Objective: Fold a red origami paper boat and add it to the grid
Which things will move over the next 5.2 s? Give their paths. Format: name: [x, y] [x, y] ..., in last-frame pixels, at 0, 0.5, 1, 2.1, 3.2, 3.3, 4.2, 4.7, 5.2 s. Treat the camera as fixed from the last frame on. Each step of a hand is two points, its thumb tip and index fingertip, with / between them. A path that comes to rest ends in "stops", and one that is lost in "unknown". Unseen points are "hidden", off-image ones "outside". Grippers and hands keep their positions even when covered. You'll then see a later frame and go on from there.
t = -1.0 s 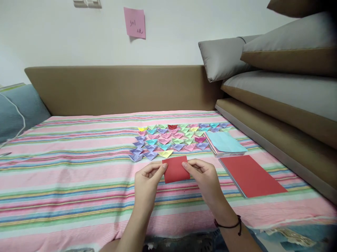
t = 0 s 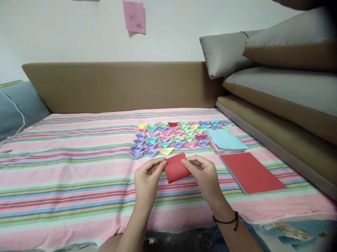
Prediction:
small folded red origami paper: [177, 168] [178, 172] [177, 174] [178, 175] [183, 186] [184, 186] [180, 163] [170, 156] [171, 155]
left hand: [168, 162]/[165, 159] [170, 163]/[168, 160] [170, 164]/[168, 161] [169, 167]/[165, 163] [172, 185]/[181, 185] [172, 188]/[184, 184] [177, 174]/[178, 160] [169, 168]/[165, 153] [170, 167]/[166, 152]
right hand: [183, 160]/[186, 164] [184, 161]/[184, 155] [183, 164]/[182, 159] [183, 165]/[183, 160] [183, 171]/[186, 158] [183, 172]/[185, 158] [180, 164]/[188, 149] stops

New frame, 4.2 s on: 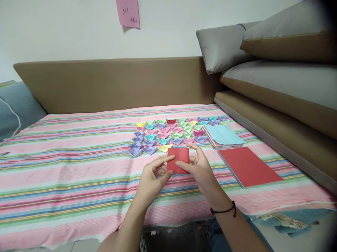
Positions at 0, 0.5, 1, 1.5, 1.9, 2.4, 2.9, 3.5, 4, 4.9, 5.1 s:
small folded red origami paper: [178, 160] [168, 153] [169, 152] [168, 151] [161, 148] [165, 149] [167, 151] [168, 151] [167, 149] [174, 149] [175, 150]
left hand: [175, 170]/[175, 156] [167, 165]/[163, 150] [167, 164]/[163, 149] [166, 162]/[161, 148] [160, 159]/[153, 145] [162, 160]/[158, 146] [165, 162]/[161, 147] [165, 163]/[161, 148] [166, 161]/[161, 147] [175, 162]/[166, 150] [177, 164]/[167, 151]
right hand: [177, 160]/[186, 146] [177, 163]/[185, 145] [176, 161]/[186, 144] [179, 159]/[189, 145] [179, 159]/[186, 146] [176, 161]/[184, 147] [178, 159]/[188, 147] [181, 159]/[191, 147] [182, 152]/[184, 145] [181, 154]/[182, 158] [183, 153]/[183, 158]

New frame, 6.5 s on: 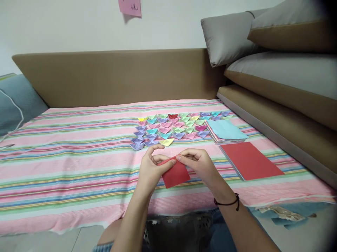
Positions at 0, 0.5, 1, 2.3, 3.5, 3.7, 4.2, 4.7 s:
small folded red origami paper: [175, 172] [177, 171] [177, 173] [191, 161] [162, 161] [160, 164] [172, 170] [175, 166]
left hand: [177, 160]/[164, 149] [179, 158]/[165, 146] [177, 157]/[162, 147] [156, 150]/[143, 142] [155, 153]/[157, 156] [152, 153]/[153, 157] [170, 160]/[172, 162] [166, 158]/[169, 163]
right hand: [177, 157]/[176, 160] [180, 155]/[180, 160] [178, 156]/[179, 162] [195, 146]/[196, 150] [191, 153]/[190, 156] [188, 150]/[186, 149] [176, 160]/[173, 165] [182, 155]/[179, 162]

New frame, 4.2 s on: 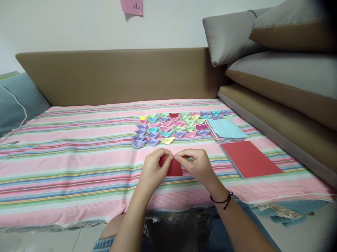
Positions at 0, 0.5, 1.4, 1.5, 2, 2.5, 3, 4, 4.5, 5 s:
small folded red origami paper: [173, 167] [176, 163] [179, 167] [180, 168] [178, 155] [177, 156] [174, 155] [175, 154] [173, 153] [173, 148]
left hand: [171, 157]/[173, 159] [167, 155]/[170, 160] [171, 154]/[168, 157] [171, 155]/[169, 158] [167, 150]/[167, 141] [166, 153]/[161, 152] [166, 158]/[157, 152] [173, 155]/[172, 154] [171, 156]/[169, 150] [170, 155]/[168, 149]
right hand: [177, 157]/[174, 162] [183, 152]/[180, 159] [186, 151]/[187, 158] [186, 151]/[188, 158] [187, 145]/[186, 147] [188, 145]/[183, 144] [188, 145]/[182, 140] [183, 147]/[189, 142] [179, 154]/[179, 145] [181, 152]/[180, 147]

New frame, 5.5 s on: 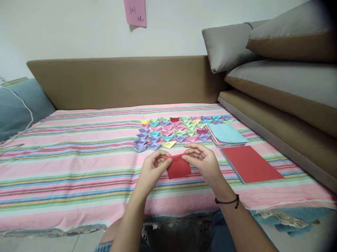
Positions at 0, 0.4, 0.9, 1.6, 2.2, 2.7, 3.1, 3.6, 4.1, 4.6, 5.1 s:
small folded red origami paper: [178, 167] [178, 166] [180, 162] [182, 163] [183, 162] [178, 173] [176, 179] [177, 177] [176, 163] stops
left hand: [174, 159]/[172, 158] [176, 159]/[175, 160] [171, 158]/[173, 156] [167, 162]/[171, 164] [173, 161]/[169, 154] [174, 165]/[168, 151] [175, 169]/[169, 152] [175, 168]/[169, 152] [168, 160]/[159, 148] [168, 159]/[155, 147] [166, 156]/[152, 145]
right hand: [182, 156]/[184, 147] [179, 160]/[181, 148] [182, 160]/[180, 148] [184, 162]/[176, 150] [183, 162]/[181, 146] [182, 162]/[177, 161] [181, 165]/[177, 168] [180, 163]/[177, 167] [180, 159]/[180, 156] [181, 159]/[181, 157] [182, 157]/[183, 152]

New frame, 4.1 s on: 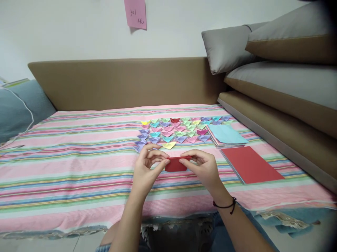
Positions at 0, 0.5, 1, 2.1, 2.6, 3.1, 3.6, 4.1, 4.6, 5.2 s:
small folded red origami paper: [177, 164] [178, 163] [178, 161] [176, 163] [176, 163] [177, 165] [177, 168] [177, 168] [180, 165] [183, 159]
left hand: [169, 161]/[160, 149] [169, 160]/[156, 148] [167, 157]/[153, 146] [167, 158]/[155, 148] [168, 157]/[157, 149] [168, 158]/[164, 150] [176, 160]/[166, 153] [171, 156]/[162, 146] [175, 156]/[172, 161] [176, 160]/[174, 164]
right hand: [180, 160]/[181, 157] [182, 160]/[182, 158] [183, 158]/[184, 153] [184, 156]/[183, 156] [184, 156]/[183, 155] [185, 157]/[183, 159] [180, 159]/[180, 160] [184, 156]/[184, 159] [187, 153]/[189, 157] [192, 149]/[193, 153]

